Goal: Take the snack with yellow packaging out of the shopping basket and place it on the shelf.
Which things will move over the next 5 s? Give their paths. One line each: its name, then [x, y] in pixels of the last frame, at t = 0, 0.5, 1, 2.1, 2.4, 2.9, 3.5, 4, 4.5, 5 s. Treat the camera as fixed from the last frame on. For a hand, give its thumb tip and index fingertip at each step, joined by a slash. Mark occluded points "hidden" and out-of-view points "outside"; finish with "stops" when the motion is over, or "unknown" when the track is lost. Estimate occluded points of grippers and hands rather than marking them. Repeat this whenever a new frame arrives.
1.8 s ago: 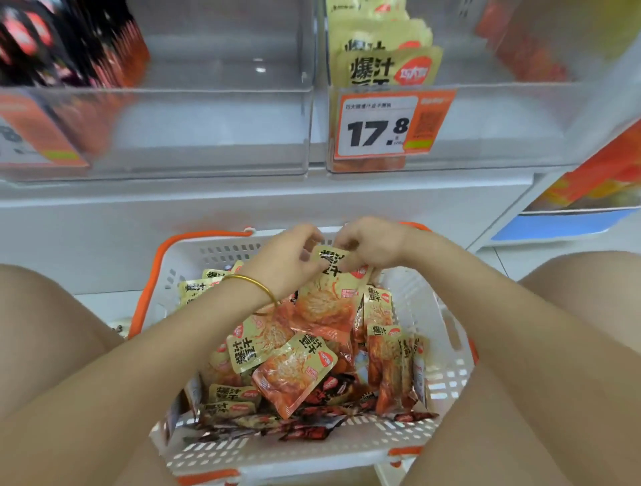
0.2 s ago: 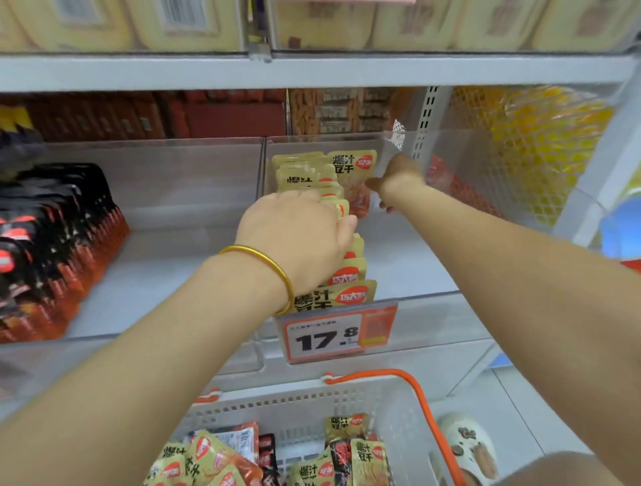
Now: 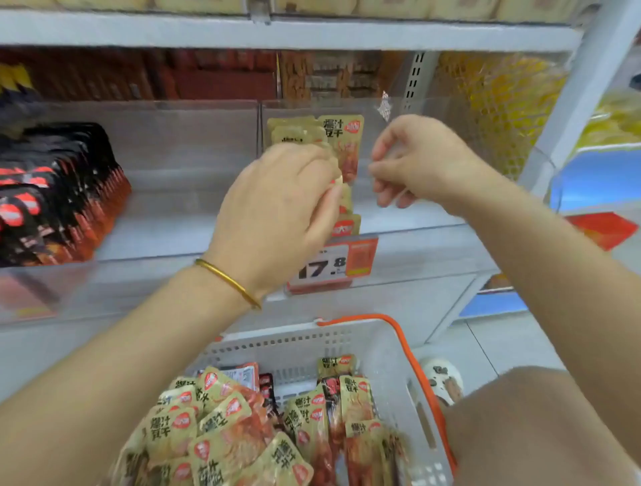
yellow snack packet: [357, 401] [357, 401] [339, 396] [381, 165] [349, 157] [344, 151] stops
yellow snack packet: [365, 451] [365, 451] [365, 451] [365, 451] [365, 451] [365, 451] [365, 451] [355, 474] [300, 396] [324, 393]
left hand: [338, 180]/[334, 175] [272, 391]/[281, 391] [274, 386]/[287, 379] [329, 164]/[312, 186] [327, 171]/[307, 185] [325, 156]/[308, 175] [292, 388]/[306, 381] [289, 401]/[301, 392] [298, 413]/[290, 403] [313, 398]/[305, 373]
right hand: [377, 164]/[379, 159] [350, 417]/[347, 391] [315, 419]/[352, 383] [379, 171]/[383, 163] [363, 160]/[365, 148] [367, 155]/[381, 148] [357, 455]/[352, 442] [355, 445]/[353, 450] [320, 382]/[321, 376] [337, 385]/[335, 359]

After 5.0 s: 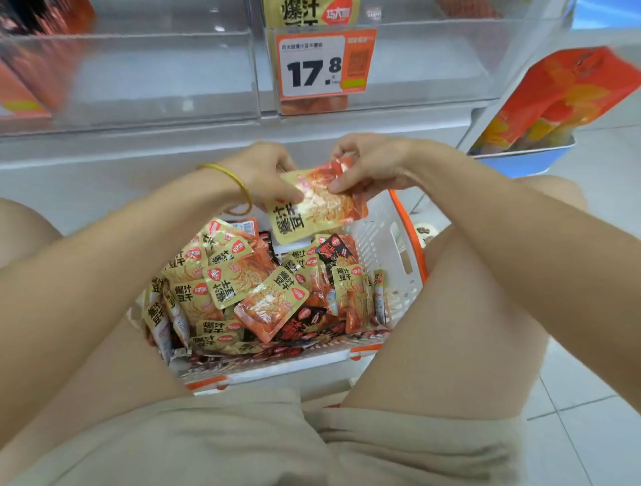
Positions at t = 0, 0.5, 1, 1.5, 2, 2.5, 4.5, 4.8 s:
yellow snack packet: [319, 202] [346, 91] outside outside outside hidden hidden hidden
yellow snack packet: [350, 296] [350, 296] [350, 296] [350, 296] [350, 296] [352, 301] outside outside
left hand: [310, 196]/[302, 180] [355, 27]/outside outside outside [327, 50]/[326, 60] [289, 208]/[294, 212] outside outside
right hand: [330, 193]/[329, 171] [356, 83]/[342, 68] outside outside [364, 51]/[376, 38] [348, 268]/[342, 266] outside outside

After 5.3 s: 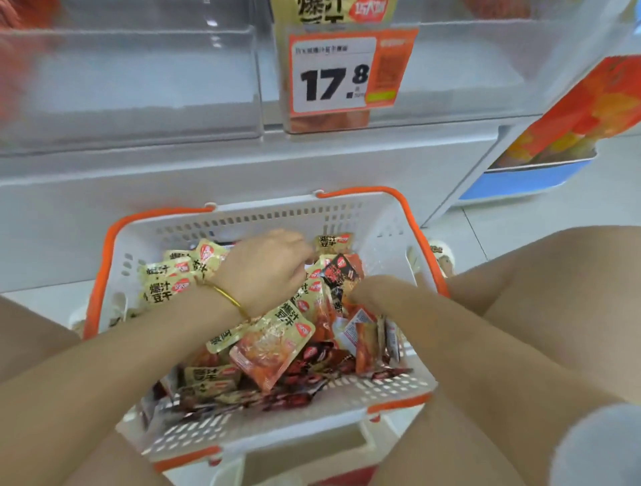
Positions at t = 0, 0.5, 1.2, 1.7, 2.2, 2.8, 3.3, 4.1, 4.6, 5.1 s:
yellow snack packet: [369, 343] [367, 325] [367, 187] outside outside outside outside outside outside hidden
yellow snack packet: hidden hidden hidden hidden hidden hidden [380, 333] [331, 229] outside outside
left hand: [305, 254]/[314, 255] [301, 249]/[312, 254] [339, 174]/[341, 179] outside outside [342, 35]/[352, 41] [307, 263]/[317, 258] [322, 228]/[328, 220] outside outside
right hand: [368, 297]/[361, 294] [366, 299]/[364, 292] [348, 201]/[327, 177] outside outside [426, 3]/outside [375, 306]/[379, 309] [339, 213]/[338, 201] outside [363, 1]/outside

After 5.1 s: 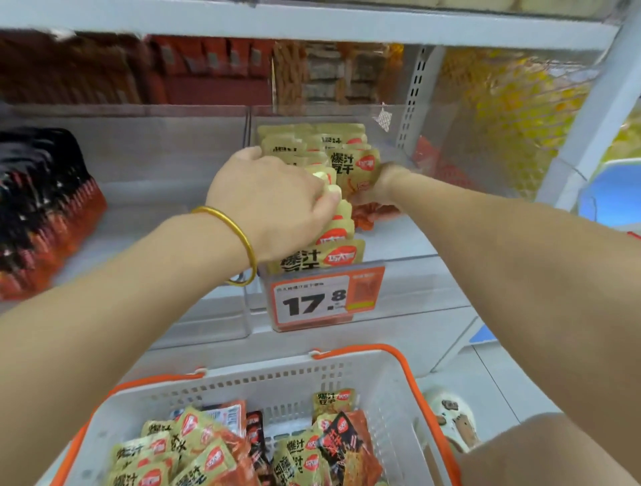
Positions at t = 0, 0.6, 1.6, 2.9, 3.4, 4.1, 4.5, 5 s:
yellow snack packet: hidden hidden outside [451, 166] [357, 179] [350, 177] stops
left hand: [341, 183]/[307, 206] [340, 175]/[311, 205] [296, 460]/[301, 452] [339, 175]/[321, 173] [330, 196]/[315, 206] [332, 185]/[321, 174] outside/[280, 469] [277, 483]/[277, 474]
right hand: [350, 200]/[362, 197] [347, 198]/[373, 192] outside [426, 170]/[417, 154] [344, 193]/[357, 180] [366, 173]/[396, 156] [347, 471]/[356, 459] outside

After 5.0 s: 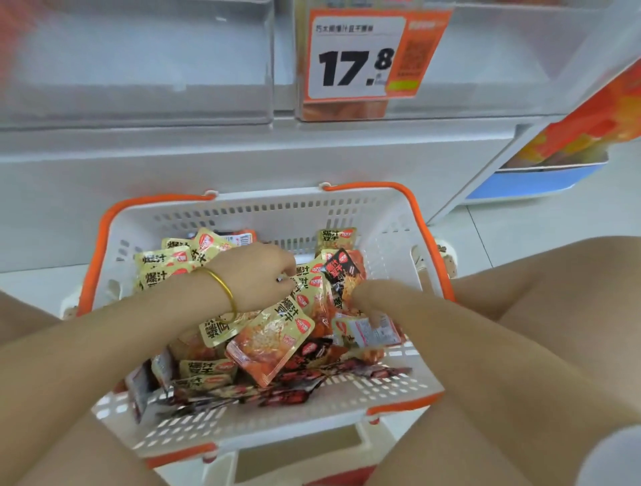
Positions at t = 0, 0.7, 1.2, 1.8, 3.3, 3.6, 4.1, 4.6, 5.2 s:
yellow snack packet: [369, 329] [331, 243] outside outside outside outside outside hidden hidden
yellow snack packet: [269, 341] [269, 341] [269, 341] hidden [284, 327] [280, 274] hidden outside outside
left hand: [295, 275]/[293, 273] [306, 227]/[316, 204] outside outside [252, 262]/[252, 251] [284, 246]/[270, 241] outside outside outside
right hand: [374, 315]/[366, 301] [329, 251]/[328, 245] outside outside [291, 296]/[299, 281] [285, 243]/[294, 227] outside outside outside

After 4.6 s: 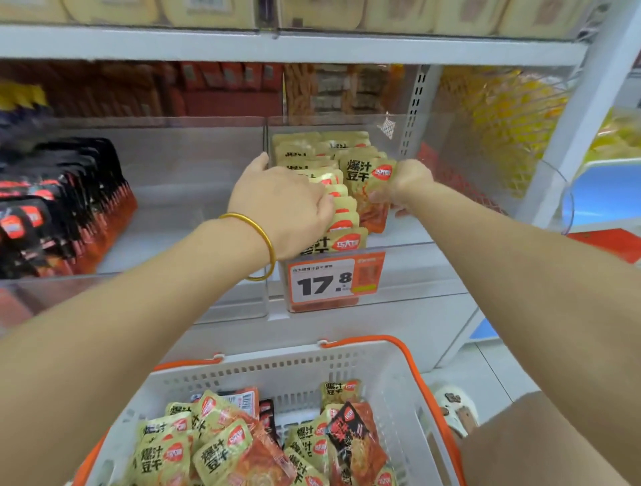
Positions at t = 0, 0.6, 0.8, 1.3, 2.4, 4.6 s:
yellow snack packet: [304, 471] [304, 471] [304, 471] outside [411, 238] hidden
yellow snack packet: hidden hidden hidden hidden outside [307, 462]
left hand: [329, 189]/[312, 210] [326, 176]/[316, 192] [297, 281]/[305, 268] [245, 417]/[246, 414] [322, 205]/[323, 192] [275, 408]/[280, 402]
right hand: [364, 196]/[382, 184] [374, 174]/[400, 158] [359, 240]/[378, 235] outside/[313, 478] [428, 222]/[420, 215] [332, 459]/[336, 453]

